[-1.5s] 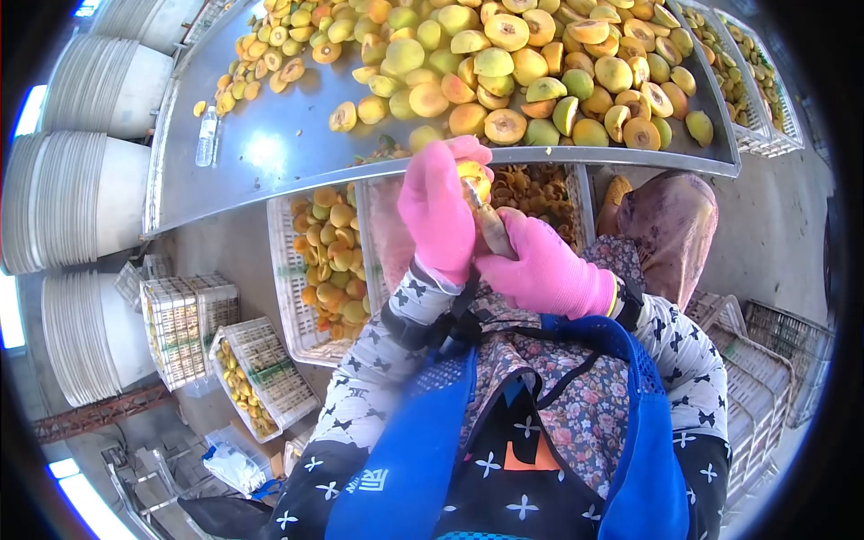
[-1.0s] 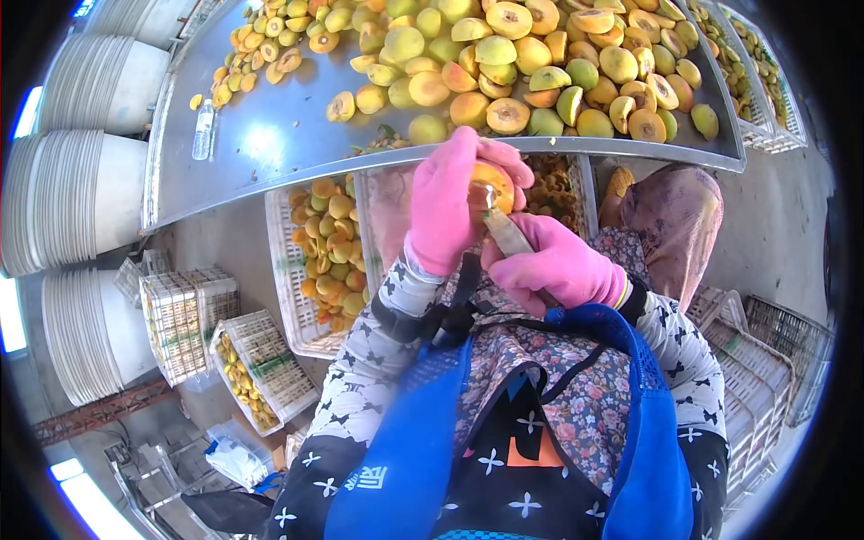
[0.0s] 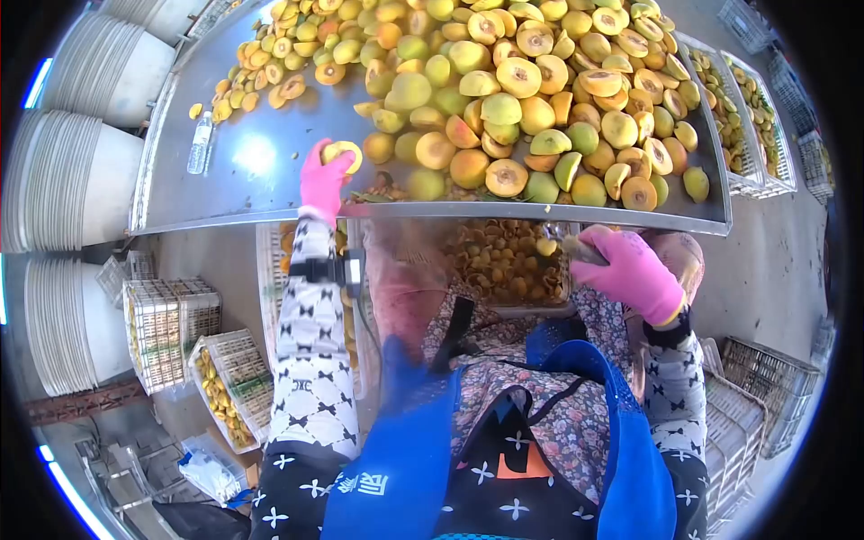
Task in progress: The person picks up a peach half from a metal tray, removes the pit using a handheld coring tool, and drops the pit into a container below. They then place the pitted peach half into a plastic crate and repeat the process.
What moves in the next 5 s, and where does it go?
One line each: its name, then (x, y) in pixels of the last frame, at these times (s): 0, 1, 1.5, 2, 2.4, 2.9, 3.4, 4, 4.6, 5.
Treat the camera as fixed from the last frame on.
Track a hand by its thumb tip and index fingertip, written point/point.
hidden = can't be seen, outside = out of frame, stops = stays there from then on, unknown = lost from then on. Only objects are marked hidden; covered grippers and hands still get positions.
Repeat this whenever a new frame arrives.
handheld coring tool: (578, 248) (526, 255) (509, 276) (501, 293) (511, 307) (564, 246) (562, 245) (508, 251) (501, 290) (513, 300)
yellow peach half: (343, 157) (490, 247) (485, 250) (493, 260) (495, 277) hidden hidden hidden hidden hidden
orange-yellow peach half: (435, 150) (435, 150) (435, 150) (435, 150) (435, 150) (435, 150) (441, 159) (476, 252) (489, 264) (493, 271)
left hand: (349, 155)/(333, 140) (469, 216)/(491, 193) (490, 227)/(494, 207) (473, 202)/(511, 229) (482, 223)/(518, 251) (370, 182)/(361, 161) (442, 159)/(433, 132) (485, 221)/(485, 194) (472, 206)/(501, 221) (476, 211)/(506, 230)
right hand: (579, 267)/(587, 245) (526, 274)/(541, 255) (505, 304)/(517, 284) (485, 328)/(492, 318) (505, 348)/(504, 348) (564, 267)/(564, 259) (558, 271)/(563, 238) (507, 275)/(518, 240) (485, 325)/(488, 318) (515, 329)/(499, 333)

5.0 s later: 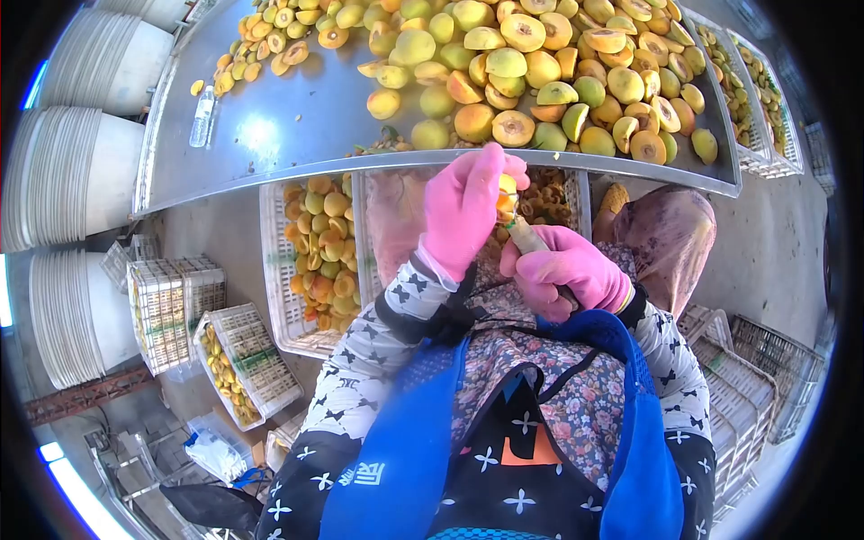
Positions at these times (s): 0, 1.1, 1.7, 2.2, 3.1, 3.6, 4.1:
handheld coring tool: (525, 238) (521, 255) (541, 212) (550, 202) (543, 186) (532, 205) (519, 208)
orange-yellow peach half: (504, 197) (341, 234) hidden hidden hidden hidden hidden
yellow-green peach half: (431, 135) (431, 135) (431, 135) (479, 120) (527, 148) (553, 159) (546, 166)
left hand: (484, 143)/(515, 167) (351, 213)/(345, 198) (424, 122)/(412, 112) (512, 147)/(483, 121) (476, 132)/(515, 123) (503, 140)/(517, 133) (476, 129)/(506, 133)
right hand: (528, 268)/(511, 274) (521, 277)/(536, 268) (536, 240)/(540, 228) (541, 229)/(544, 214) (539, 212)/(554, 183) (525, 229)/(538, 209) (506, 249)/(513, 229)

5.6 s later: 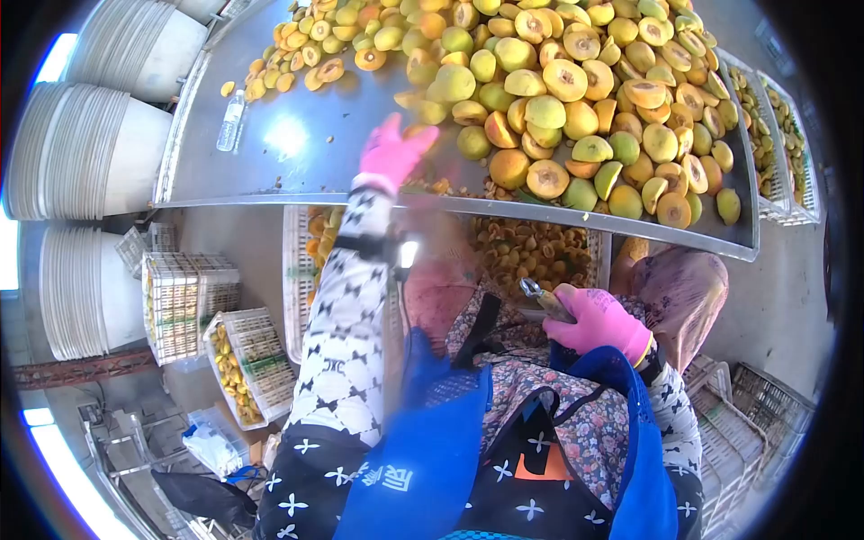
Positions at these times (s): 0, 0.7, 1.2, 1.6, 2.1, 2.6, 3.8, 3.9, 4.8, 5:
handheld coring tool: (549, 302) (548, 261) (533, 292) (534, 301) (552, 313) (619, 258) (538, 262) (536, 266) (542, 309) (567, 297)
yellow peach half: (417, 136) (517, 250) (526, 260) (528, 259) (508, 276) hidden hidden hidden hidden hidden
yellow peach half: (431, 112) (431, 112) (431, 112) (431, 112) (431, 112) (421, 125) (520, 237) (526, 241) (541, 260) (386, 257)
left hand: (425, 138)/(395, 120) (498, 211)/(538, 196) (506, 219)/(536, 219) (501, 216)/(536, 223) (508, 246)/(525, 257) (431, 126)/(401, 122) (502, 191)/(530, 196) (505, 195)/(533, 201) (539, 224)/(543, 234) (402, 235)/(401, 213)
right hand: (549, 327)/(564, 310) (547, 278)/(563, 266) (517, 328)/(529, 302) (520, 343)/(520, 338) (544, 350)/(538, 349) (613, 290)/(614, 280) (523, 295)/(538, 272) (522, 300)/(536, 276) (539, 337)/(542, 324) (569, 318)/(581, 300)

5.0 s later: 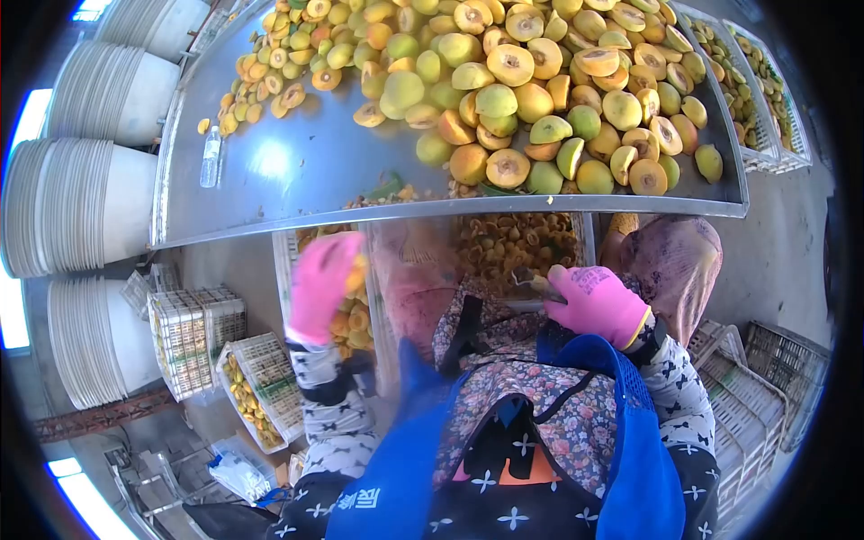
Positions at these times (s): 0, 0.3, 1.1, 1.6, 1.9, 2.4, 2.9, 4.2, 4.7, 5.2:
handheld coring tool: (543, 285) (544, 270) (522, 249) (542, 218) (515, 289) (521, 259) (524, 263) (507, 308) (548, 283) (601, 275)
orange-yellow peach half: (468, 163) (470, 160) (482, 220) (509, 251) (496, 252) (480, 253) (491, 273) (497, 266) hidden hidden
left hand: (369, 248)/(365, 226) (477, 180)/(466, 136) (428, 201)/(479, 164) (479, 211)/(521, 212) (485, 233)/(510, 215) (503, 267)/(487, 209) (487, 243)/(505, 231) (475, 233)/(509, 226) (300, 228)/(293, 210) (503, 181)/(489, 166)
right hand: (548, 306)/(559, 286) (546, 290)/(560, 273) (516, 271)/(527, 234) (525, 247)/(528, 205) (509, 294)/(510, 268) (522, 279)/(532, 247) (544, 281)/(544, 257) (496, 351)/(501, 351) (538, 311)/(549, 304) (573, 315)/(572, 286)

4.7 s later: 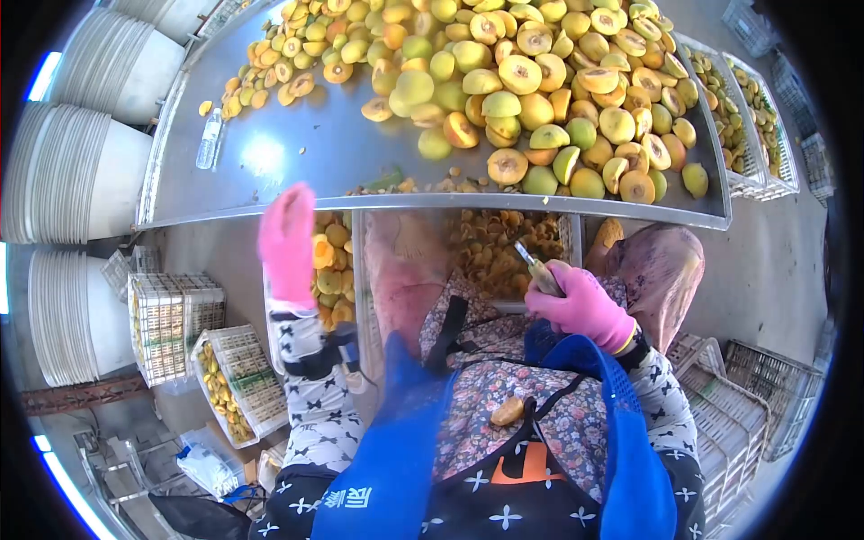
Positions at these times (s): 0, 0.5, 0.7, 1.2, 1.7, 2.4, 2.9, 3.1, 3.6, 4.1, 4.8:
handheld coring tool: (541, 275) (597, 260) (507, 379) (513, 245) (517, 255) (501, 283) (508, 285) (504, 284) (526, 279) (535, 252) (504, 238)
orange peach half: (508, 166) (493, 167) (453, 167) (470, 230) (486, 252) (494, 248) (499, 247) (495, 239) (343, 260) hidden hidden
green-yellow peach half: (435, 143) (435, 143) (435, 143) (435, 143) (435, 143) (435, 143) (435, 143) (435, 143) (435, 143) (422, 154) (468, 222)
left hand: (305, 203)/(299, 186) (503, 179)/(490, 165) (459, 159)/(452, 138) (451, 201)/(479, 184) (481, 221)/(495, 204) (482, 194)/(508, 224) (487, 197)/(511, 223) (476, 197)/(504, 220) (348, 211)/(329, 198) (414, 144)/(433, 134) (475, 197)/(483, 191)
right hand: (531, 301)/(541, 296) (570, 295)/(569, 270) (523, 405)/(514, 377) (508, 268)/(517, 241) (525, 277)/(530, 251) (494, 299)/(500, 289) (503, 329)/(505, 326) (495, 322)/(499, 320) (530, 296)/(541, 282) (532, 277)/(537, 246) (511, 264)/(519, 238)

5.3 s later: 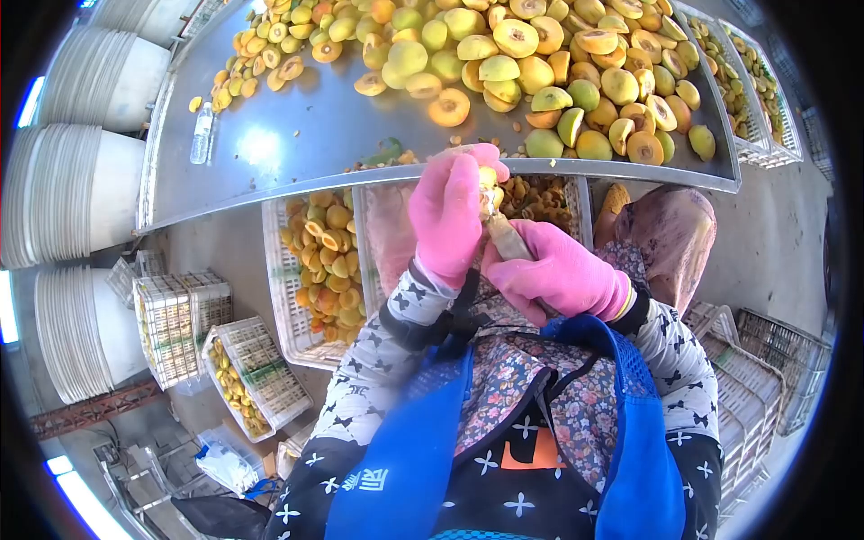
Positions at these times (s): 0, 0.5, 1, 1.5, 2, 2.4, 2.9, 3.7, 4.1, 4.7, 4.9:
handheld coring tool: (505, 236) (518, 260) (535, 223) (551, 218) (514, 207) (497, 205) (501, 206) (491, 206) (483, 211) (544, 222) (581, 209)
green-yellow peach half: (487, 192) (513, 216) (348, 247) hidden hidden hidden hidden hidden hidden hidden hidden
red-orange peach half: (448, 107) (448, 107) (448, 107) (448, 107) (448, 107) (448, 107) (448, 107) (448, 107) (448, 107) (453, 100) (482, 112)
left hand: (455, 162)/(486, 158) (517, 177)/(532, 198) (322, 235)/(315, 222) (353, 247)/(357, 238) (436, 269)/(423, 259) (444, 269)/(438, 260) (335, 252)/(303, 241) (327, 301)/(308, 297) (364, 306)/(359, 292) (459, 106)/(439, 98) (487, 119)/(478, 83)
right hand: (497, 282)/(496, 283) (518, 302)/(516, 300) (528, 249)/(528, 245) (541, 242)/(542, 236) (504, 229)/(507, 220) (492, 225)/(495, 217) (494, 226)/(495, 217) (486, 227)/(486, 215) (475, 234)/(475, 221) (527, 244)/(534, 224) (562, 226)/(566, 207)

